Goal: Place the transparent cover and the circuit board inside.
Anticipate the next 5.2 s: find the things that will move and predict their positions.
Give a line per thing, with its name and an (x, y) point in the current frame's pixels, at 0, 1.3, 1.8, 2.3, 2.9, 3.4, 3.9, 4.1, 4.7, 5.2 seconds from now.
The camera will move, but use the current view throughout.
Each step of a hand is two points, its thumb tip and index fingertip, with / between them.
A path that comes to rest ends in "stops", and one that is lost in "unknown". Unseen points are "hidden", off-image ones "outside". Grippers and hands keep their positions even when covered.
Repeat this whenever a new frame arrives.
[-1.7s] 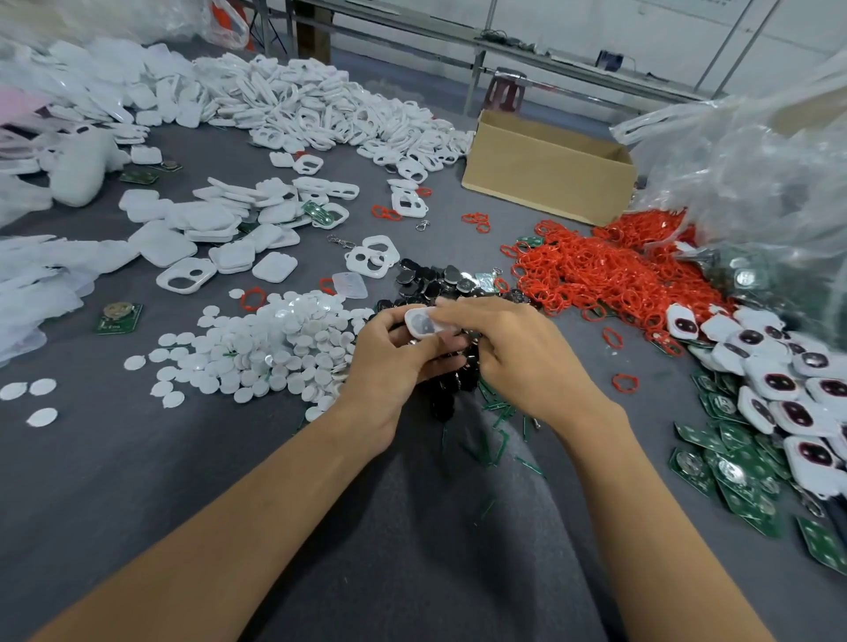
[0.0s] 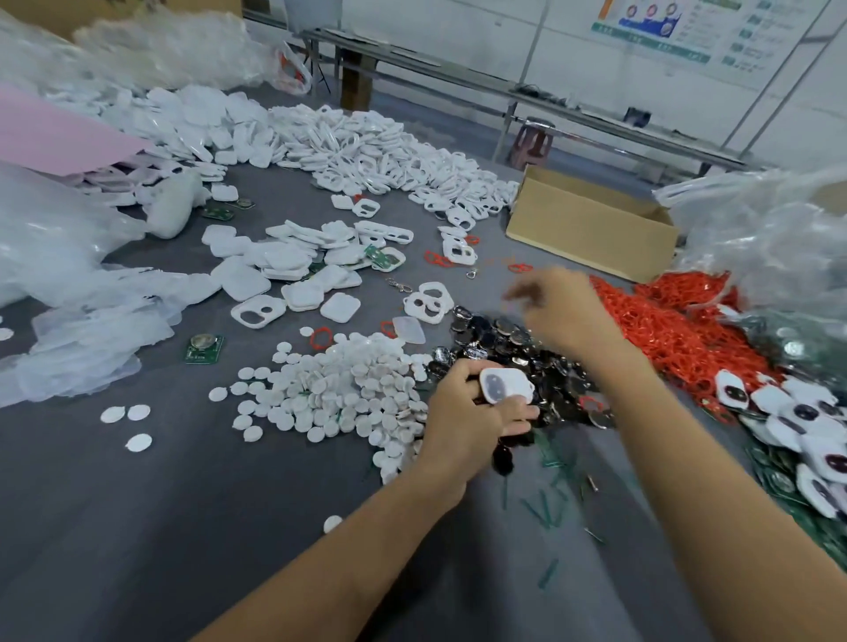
white casing with dark button insert: (507, 385) (513, 389) (512, 389) (513, 390) (514, 390) (515, 391) (516, 390) (515, 391) (515, 392) (525, 399)
transparent cover: (503, 385) (509, 389) (508, 388) (509, 389) (510, 390) (511, 390) (512, 390) (511, 391) (511, 392) (518, 399)
green circuit board: hidden (637, 432) (591, 443) (593, 442) (596, 441) (590, 472) (590, 473) (588, 479) (585, 477) (552, 403)
left hand: (521, 403)/(503, 375) (531, 411)/(517, 376) (527, 408)/(515, 375) (526, 409)/(515, 375) (531, 413)/(517, 377) (532, 414)/(516, 378) (535, 416)/(520, 377) (536, 416)/(518, 378) (530, 413)/(517, 377) (552, 436)/(533, 388)
right hand: (534, 308)/(504, 299) (654, 419)/(661, 414) (598, 444)/(589, 420) (649, 458)/(616, 456) (608, 458)/(602, 425) (595, 488)/(599, 466) (602, 463)/(595, 452) (595, 485)/(600, 477) (584, 491)/(605, 490) (567, 417)/(566, 410)

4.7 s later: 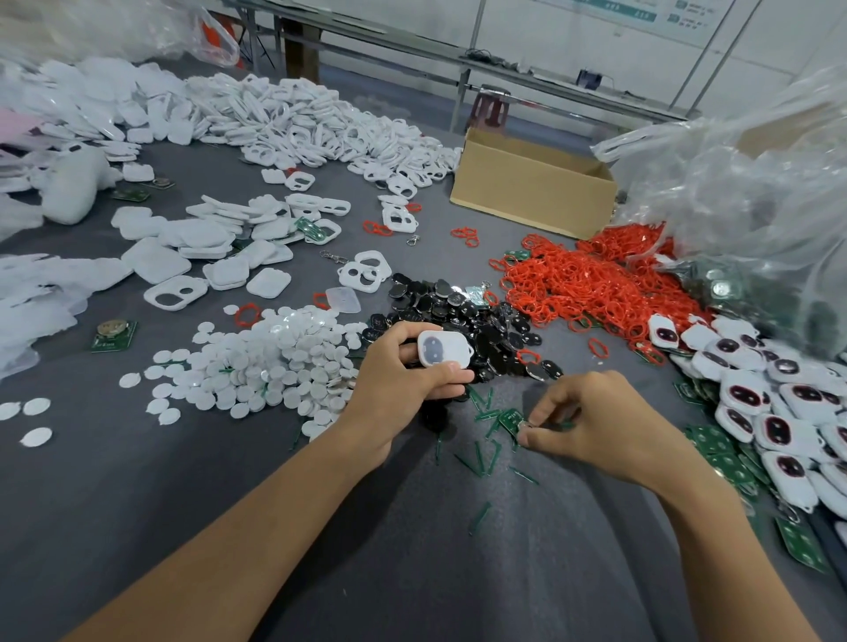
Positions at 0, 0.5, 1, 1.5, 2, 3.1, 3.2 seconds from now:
green circuit board: (515, 424) (477, 355) (455, 355) stops
left hand: (459, 368)/(446, 335) (479, 387)/(462, 343) (471, 380)/(462, 343) (441, 347)/(458, 342) (438, 347)/(456, 341) (430, 334)/(458, 341) (438, 338)/(458, 340)
right hand: (513, 436)/(534, 434) (492, 367)/(490, 361) (466, 363)/(467, 348) (461, 358)/(459, 348) (460, 359)/(459, 342) stops

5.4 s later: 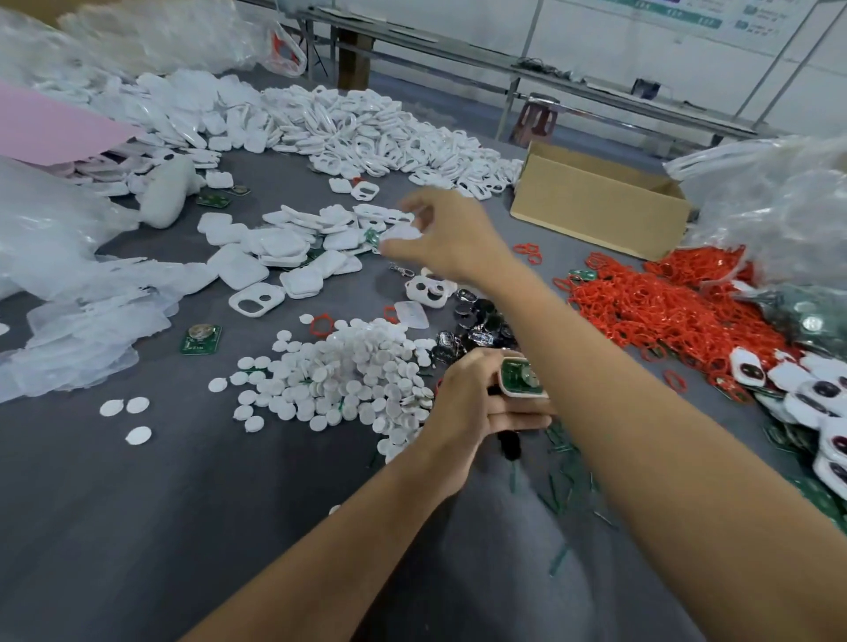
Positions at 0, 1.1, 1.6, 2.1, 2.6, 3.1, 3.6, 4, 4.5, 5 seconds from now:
white back cover: (401, 236) hidden hidden hidden hidden (630, 463) (626, 418) (610, 363) (606, 354) (620, 353)
left hand: (493, 362)/(522, 365) (510, 369)/(544, 374) (515, 374)/(544, 376) (513, 374)/(543, 376) (513, 375)/(543, 376) (512, 365)/(538, 369) (508, 353)/(539, 370) stops
right hand: (380, 246)/(398, 215) (543, 389)/(550, 381) (545, 391)/(548, 379) (546, 391)/(548, 381) (545, 390)/(548, 387) (606, 368)/(599, 363) (632, 413)/(630, 433) (609, 382)/(597, 367) (579, 353)/(583, 357) (616, 340)/(607, 347)

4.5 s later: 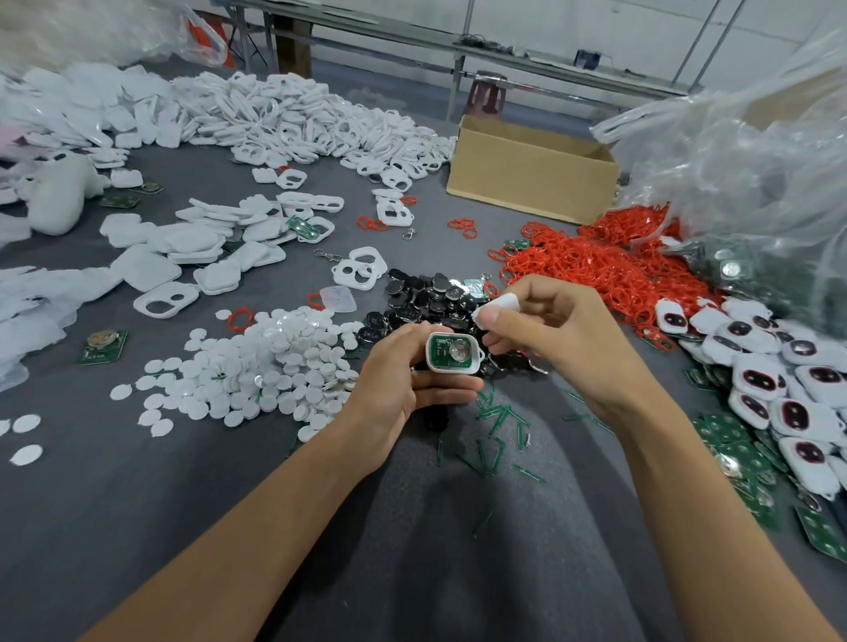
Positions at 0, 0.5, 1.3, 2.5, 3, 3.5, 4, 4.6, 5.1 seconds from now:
white back cover: (496, 311) (517, 309) (456, 346) (462, 360) (464, 350) (462, 357) (465, 349) hidden hidden
left hand: (429, 325)/(460, 338) (426, 324)/(456, 339) (427, 326)/(462, 336) (449, 345)/(458, 347) (452, 334)/(468, 333) (449, 341)/(470, 332) (462, 354)/(465, 329) (449, 343)/(452, 309) (461, 354)/(463, 321)
right hand: (481, 315)/(487, 319) (521, 299)/(512, 306) (464, 336)/(469, 330) (468, 358)/(459, 345) (473, 353)/(467, 337) (468, 355)/(465, 340) (474, 352)/(466, 327) (468, 349)/(470, 314) (472, 357)/(465, 323)

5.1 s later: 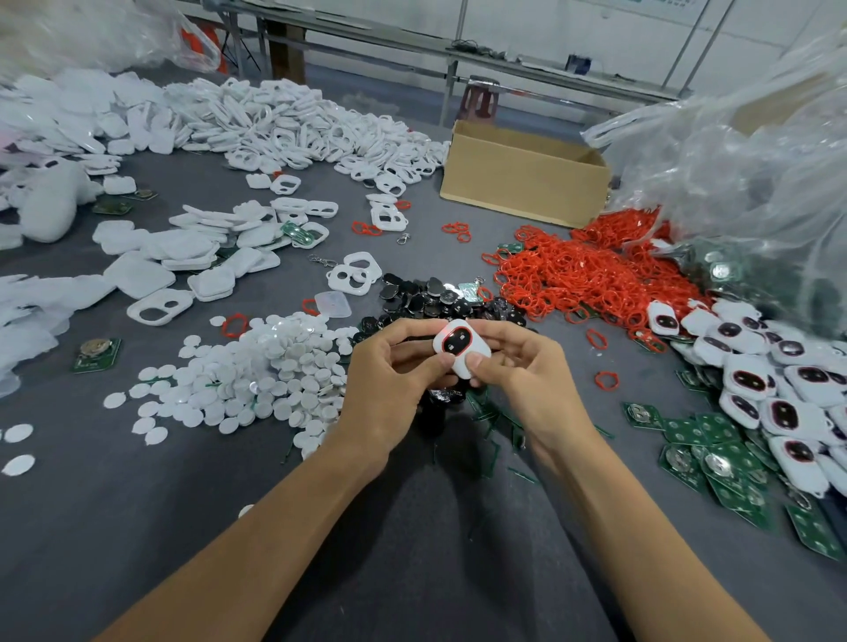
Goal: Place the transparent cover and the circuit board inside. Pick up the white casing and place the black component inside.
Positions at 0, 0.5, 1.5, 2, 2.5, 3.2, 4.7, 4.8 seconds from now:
white casing with dark button insert: (461, 347) (565, 364) hidden hidden hidden hidden hidden hidden
white casing with oval opening: (348, 279) (348, 279) (348, 279) (382, 273) (420, 267) (472, 360) (489, 358) (495, 359)
left hand: (455, 358)/(457, 325) (450, 358)/(446, 324) (402, 306)/(401, 299) (372, 281)/(334, 259) (435, 271)/(424, 270) (496, 355)/(504, 331) (486, 355)/(506, 321) (495, 360)/(514, 324)
right hand: (466, 361)/(460, 327) (571, 379)/(568, 354) (553, 365)/(532, 346) (558, 364)/(533, 345) (545, 358)/(539, 333) (519, 359)/(522, 341) (532, 358)/(541, 337) (524, 355)/(541, 336)

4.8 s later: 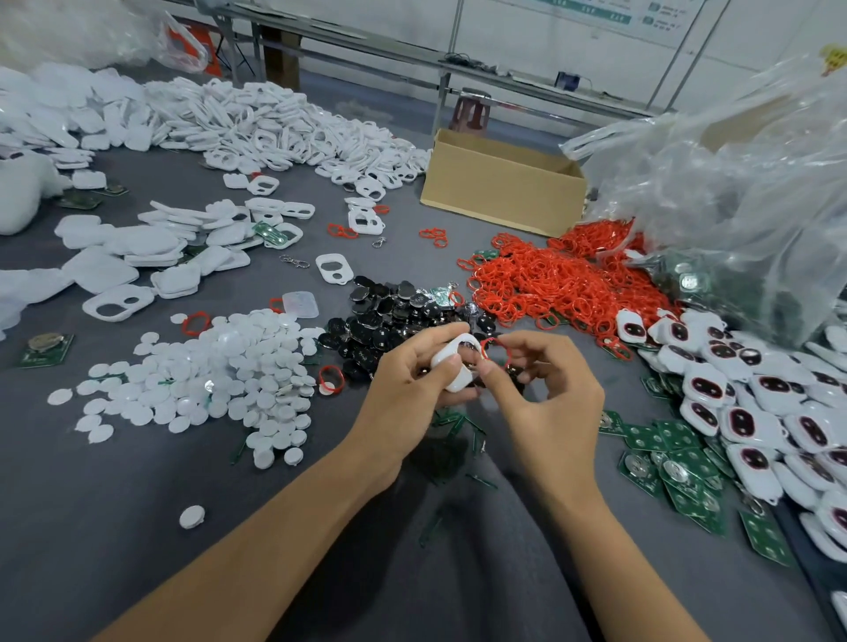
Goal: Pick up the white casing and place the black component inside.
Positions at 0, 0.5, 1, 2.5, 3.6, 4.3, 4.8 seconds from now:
white casing with oval opening: (457, 361) (461, 371) (467, 374) (460, 379) (464, 367) (457, 371) (452, 355)
red oval ring: (494, 353) (476, 359) (479, 364) (470, 367) (469, 360) (462, 361) hidden
left hand: (457, 362)/(476, 327) (465, 362)/(484, 339) (463, 355)/(488, 344) (458, 356)/(482, 343) (462, 350)/(489, 339) (458, 354)/(481, 347) (454, 327)/(477, 337)
right hand: (484, 357)/(500, 338) (465, 376)/(477, 346) (464, 380)/(480, 352) (463, 380)/(473, 345) (474, 363)/(484, 331) (463, 356)/(455, 340) (451, 372)/(451, 361)

